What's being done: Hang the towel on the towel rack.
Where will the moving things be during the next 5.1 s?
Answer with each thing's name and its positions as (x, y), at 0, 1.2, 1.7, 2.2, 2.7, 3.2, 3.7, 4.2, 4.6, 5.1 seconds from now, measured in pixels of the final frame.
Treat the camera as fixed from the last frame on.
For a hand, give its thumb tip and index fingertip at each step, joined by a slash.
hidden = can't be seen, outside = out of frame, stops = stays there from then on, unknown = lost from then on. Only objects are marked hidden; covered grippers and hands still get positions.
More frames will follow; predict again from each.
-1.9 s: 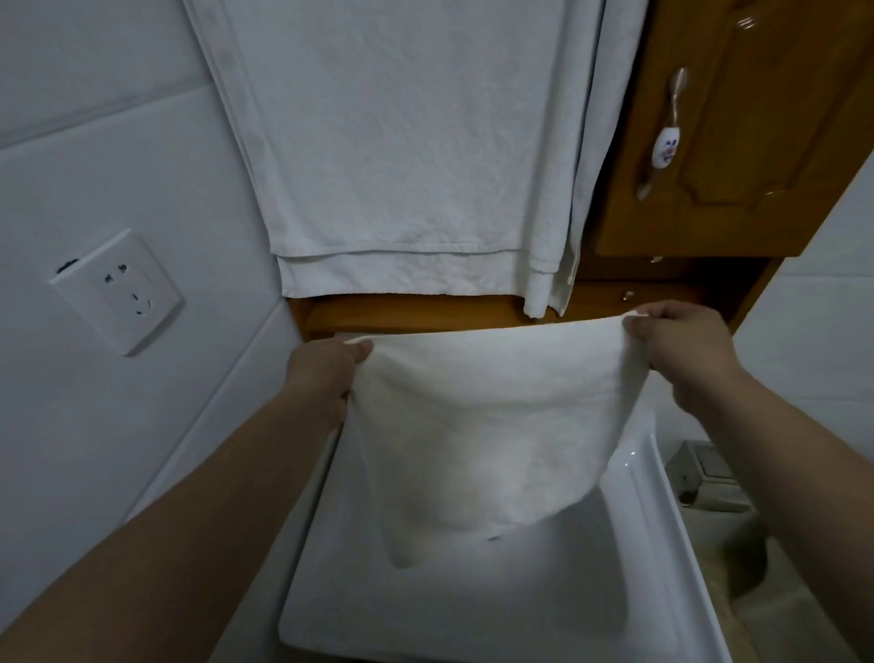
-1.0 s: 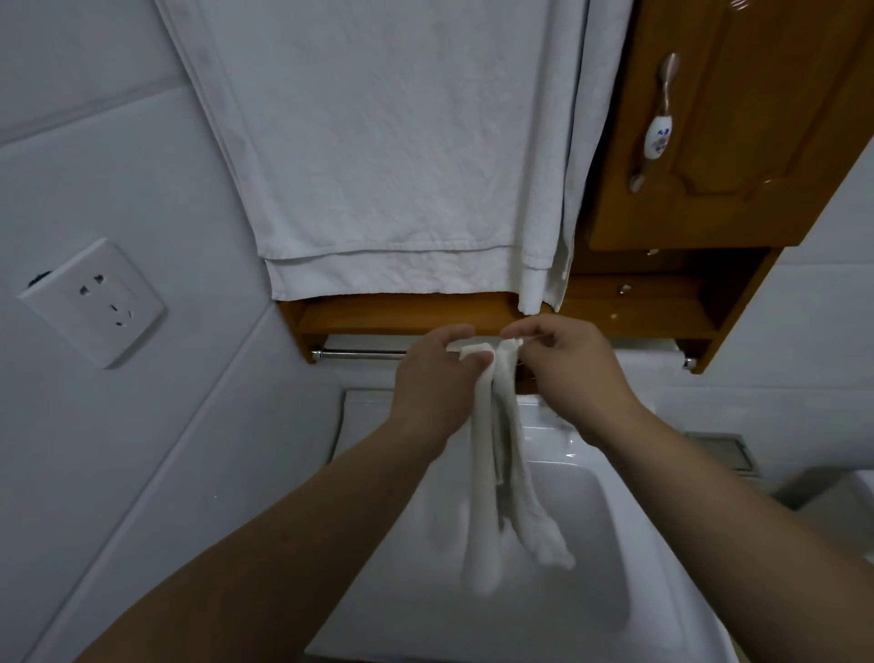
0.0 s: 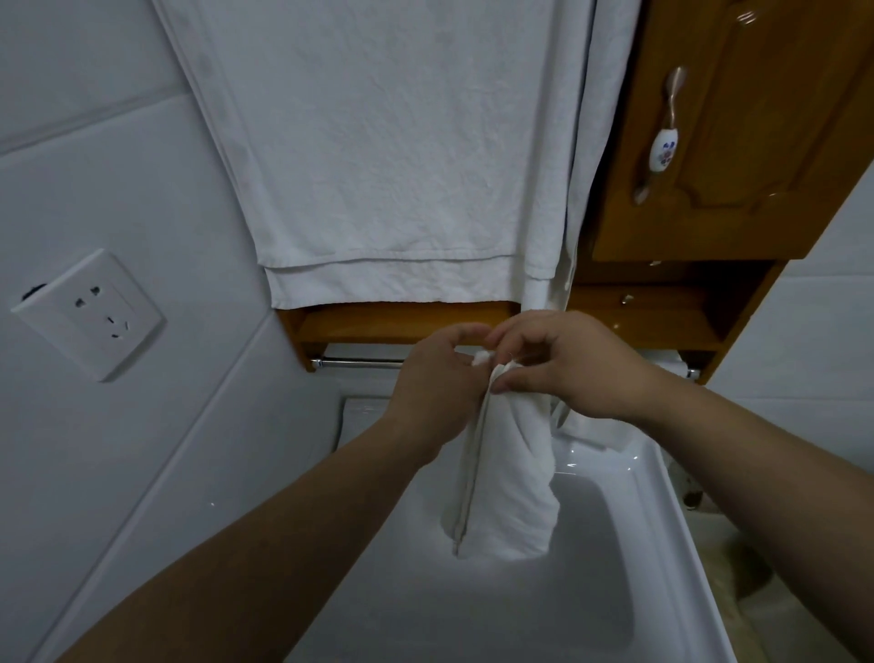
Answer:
small white towel: (508, 465) (486, 457) (513, 447) (483, 427) (515, 395) (492, 390) (421, 382) (388, 435) (367, 383) (379, 409)
left hand: (502, 354)/(493, 325) (498, 371)/(511, 342) (489, 356)/(510, 360) (444, 328)/(458, 332) (433, 338)/(434, 298) (423, 299)/(428, 296) (352, 314)/(361, 307) (335, 413)/(343, 384) (325, 367)/(328, 344) (348, 374)/(351, 347)
right hand: (488, 388)/(489, 371) (491, 389)/(496, 357) (479, 382)/(505, 363) (521, 389)/(520, 382) (539, 323)/(529, 325) (543, 282)/(536, 280) (467, 318)/(463, 316) (423, 378)/(418, 375) (399, 362)/(393, 354) (379, 381)/(382, 343)

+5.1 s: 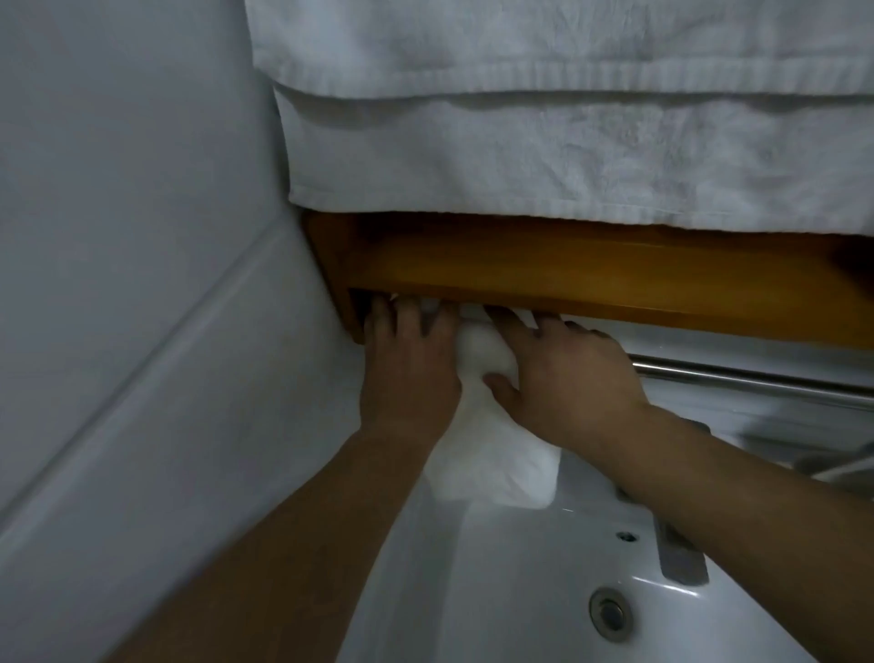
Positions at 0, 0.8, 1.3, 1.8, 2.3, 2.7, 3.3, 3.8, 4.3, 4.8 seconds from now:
small white towel: (485, 431) (511, 413) (530, 424) (485, 405) (498, 407) (509, 400) (508, 384) (484, 402) (480, 406) (506, 404)
left hand: (429, 357)/(438, 307) (545, 329)/(493, 321) (576, 330)/(520, 361) (555, 330)/(526, 321) (493, 339)/(457, 333) (516, 330)/(469, 342) (522, 321)/(481, 325) (472, 359)/(445, 323) (510, 328)/(461, 327) (549, 338)/(513, 340)
right hand: (489, 378)/(497, 306) (627, 361)/(668, 378) (637, 337)/(691, 396) (639, 335)/(676, 386) (639, 336)/(675, 386) (640, 337)/(674, 388) (639, 339)/(678, 389) (593, 370)/(609, 353) (583, 373)/(583, 332) (580, 385)/(577, 323)

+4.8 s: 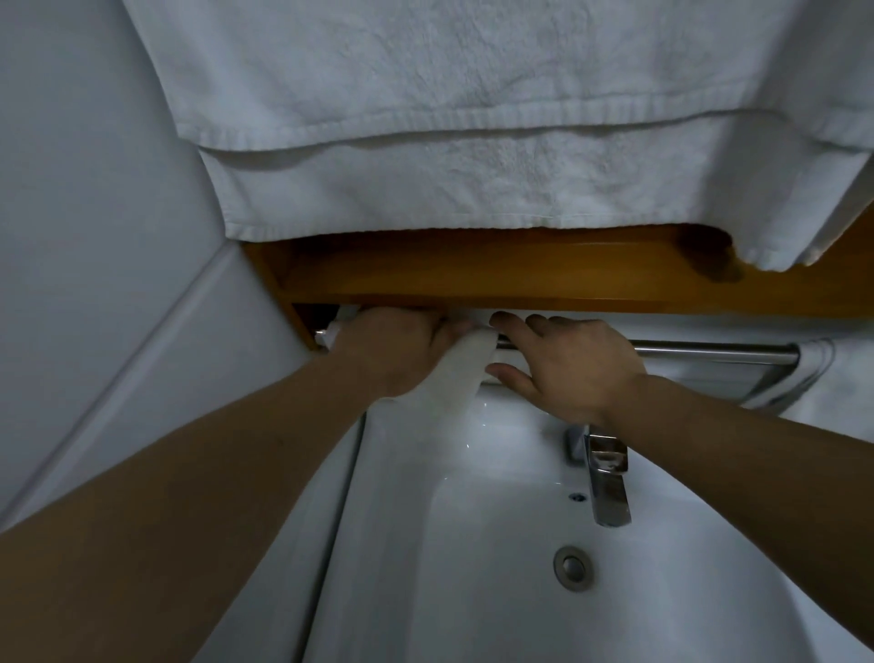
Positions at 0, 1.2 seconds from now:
small white towel: (440, 388) (459, 390)
left hand: (467, 328)/(445, 333) (458, 348)/(429, 315)
right hand: (491, 365)/(491, 313) (500, 358)/(512, 293)

